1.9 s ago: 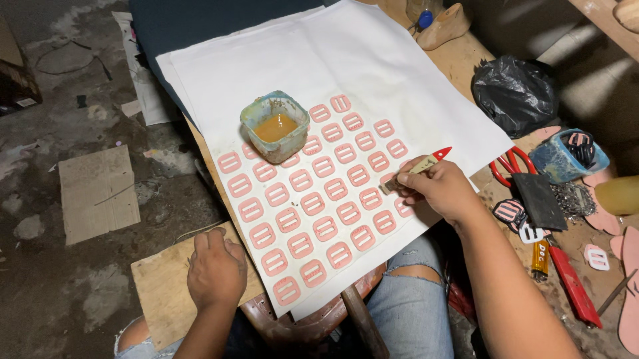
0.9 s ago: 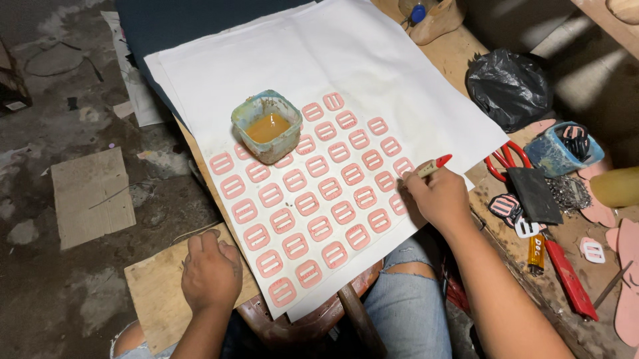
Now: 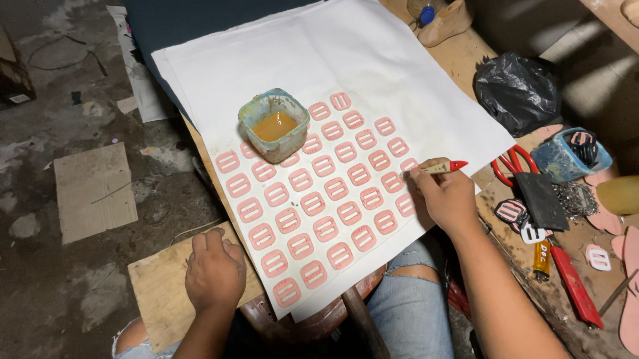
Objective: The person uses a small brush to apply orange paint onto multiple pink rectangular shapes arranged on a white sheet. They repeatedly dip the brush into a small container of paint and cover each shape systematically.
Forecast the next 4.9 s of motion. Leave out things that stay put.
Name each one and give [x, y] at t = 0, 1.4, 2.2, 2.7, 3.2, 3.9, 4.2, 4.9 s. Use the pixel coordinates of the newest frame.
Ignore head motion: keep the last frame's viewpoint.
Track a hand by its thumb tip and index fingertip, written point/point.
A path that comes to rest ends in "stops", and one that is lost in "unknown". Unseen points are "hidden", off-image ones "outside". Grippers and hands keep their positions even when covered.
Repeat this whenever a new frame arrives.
small brush with red-tipped handle: [435, 169] [412, 145] [407, 138] [439, 175] [410, 186] [445, 170] [457, 197] [437, 241]
right hand: [415, 171]/[416, 175] [399, 144]/[389, 143] [402, 131]/[399, 142] [422, 184]/[432, 183] [399, 195]/[410, 191] [428, 178]/[437, 181] [438, 200]/[442, 199] [425, 236]/[426, 229]

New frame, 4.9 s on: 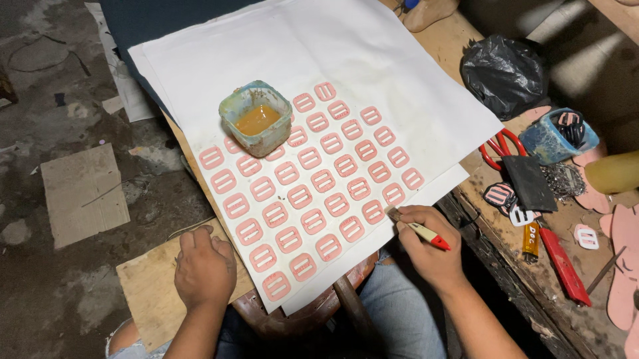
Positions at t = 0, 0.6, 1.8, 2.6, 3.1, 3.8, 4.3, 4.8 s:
small brush with red-tipped handle: [419, 229] [434, 213] [408, 183] [409, 154] [400, 163] [425, 175] [427, 171] [412, 187]
right hand: [407, 225]/[408, 218] [418, 211]/[419, 204] [397, 189]/[400, 185] [392, 170]/[408, 179] [388, 170]/[399, 178] [408, 176]/[409, 185] [408, 176]/[411, 181] [395, 191]/[394, 191]

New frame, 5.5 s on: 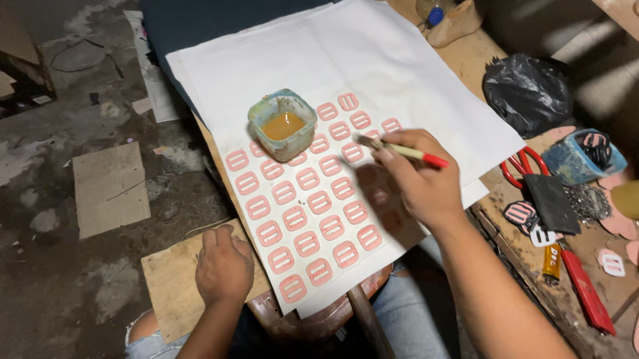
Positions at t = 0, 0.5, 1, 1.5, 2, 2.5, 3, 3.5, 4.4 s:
small brush with red-tipped handle: [401, 151] [297, 77] [448, 202] [426, 210] [430, 186] [446, 208] [448, 219] [455, 182] [457, 188]
right hand: [386, 157]/[385, 148] [284, 82]/[291, 74] [433, 204]/[437, 198] [415, 210]/[423, 210] [416, 190]/[422, 190] [432, 210]/[439, 210] [430, 214]/[435, 221] [440, 188]/[440, 185] [439, 192]/[444, 199]

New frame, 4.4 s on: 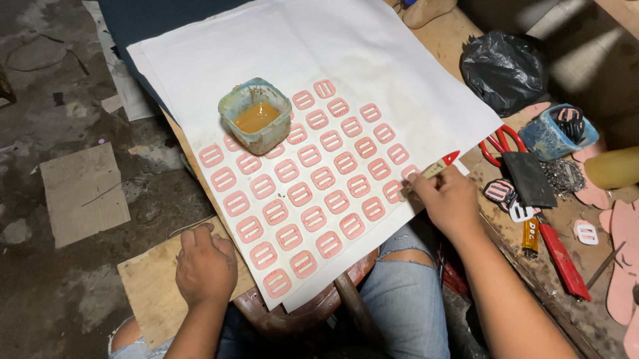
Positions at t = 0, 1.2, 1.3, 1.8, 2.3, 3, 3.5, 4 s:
small brush with red-tipped handle: [431, 172] [434, 163] [420, 157] [275, 81] [368, 95] [464, 126] [453, 119] [449, 111]
left hand: [218, 238]/[211, 229] [218, 237]/[210, 229] [219, 237]/[211, 229] [222, 232]/[212, 224] [221, 235]/[213, 226] [286, 192]/[272, 167] [294, 181]/[275, 177] [294, 180]/[275, 180]
right hand: [414, 177]/[420, 184] [418, 166]/[419, 162] [404, 161]/[406, 157] [270, 89]/[273, 82] [365, 83]/[362, 97] [446, 123]/[446, 123] [437, 122]/[444, 118] [429, 116]/[445, 113]

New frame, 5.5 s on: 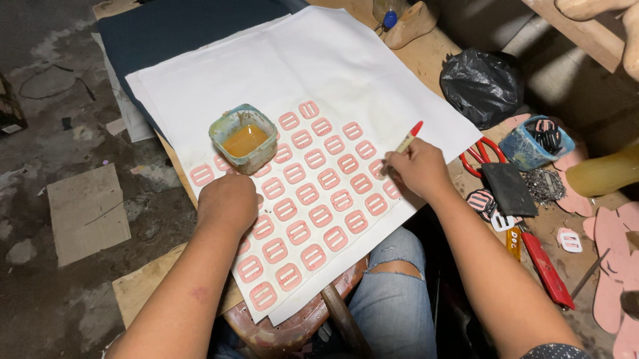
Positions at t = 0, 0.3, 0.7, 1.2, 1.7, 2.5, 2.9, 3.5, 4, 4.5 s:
small brush with red-tipped handle: [402, 147] [395, 146] [392, 163] [274, 108] [292, 117] [423, 150] [441, 149] [417, 162] [417, 163] [412, 162]
small blue-green square paint container: [244, 139] [244, 139] [244, 139] [244, 139] [244, 139] [244, 139] [249, 132] [297, 184] [296, 219] [294, 227]
left hand: [257, 201]/[243, 202] [258, 201]/[243, 202] [257, 201]/[242, 201] [255, 193]/[242, 191] [257, 195]/[246, 200] [269, 172]/[197, 128] [279, 162]/[212, 114] [331, 216]/[263, 176] [328, 251]/[257, 213] [323, 261]/[255, 222]
right hand: [383, 152]/[391, 158] [379, 150]/[390, 155] [381, 174]/[387, 170] [257, 120]/[260, 111] [286, 125]/[284, 119] [404, 151]/[412, 158] [422, 143]/[422, 151] [402, 168]/[403, 167] [411, 169]/[407, 167] [403, 170]/[399, 169]

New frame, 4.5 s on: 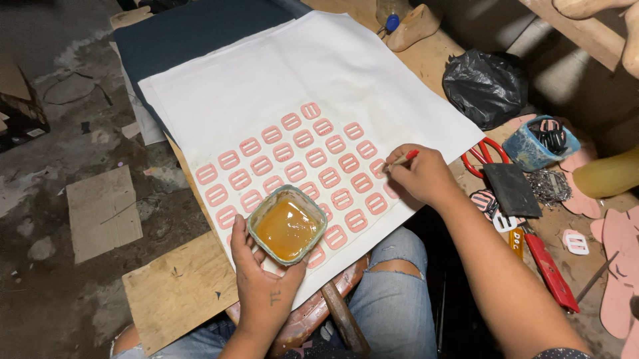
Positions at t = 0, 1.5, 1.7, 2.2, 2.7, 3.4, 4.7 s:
small brush with red-tipped handle: [400, 161] [412, 146] [416, 155] [354, 208] [417, 197] [404, 172] [422, 180]
small blue-green square paint container: [287, 226] [288, 227] [289, 224] [310, 214] [294, 175] [304, 188] [312, 205]
left hand: [305, 258]/[237, 217] [305, 255]/[243, 218] [300, 256]/[243, 213] [319, 250]/[277, 196] [315, 198]/[266, 167] [322, 219]/[272, 175] [329, 235]/[280, 192]
right hand: [391, 168]/[388, 167] [397, 149]/[403, 152] [401, 162]/[403, 165] [349, 220]/[343, 209] [410, 199]/[400, 198] [395, 176]/[397, 176] [412, 186]/[411, 180]

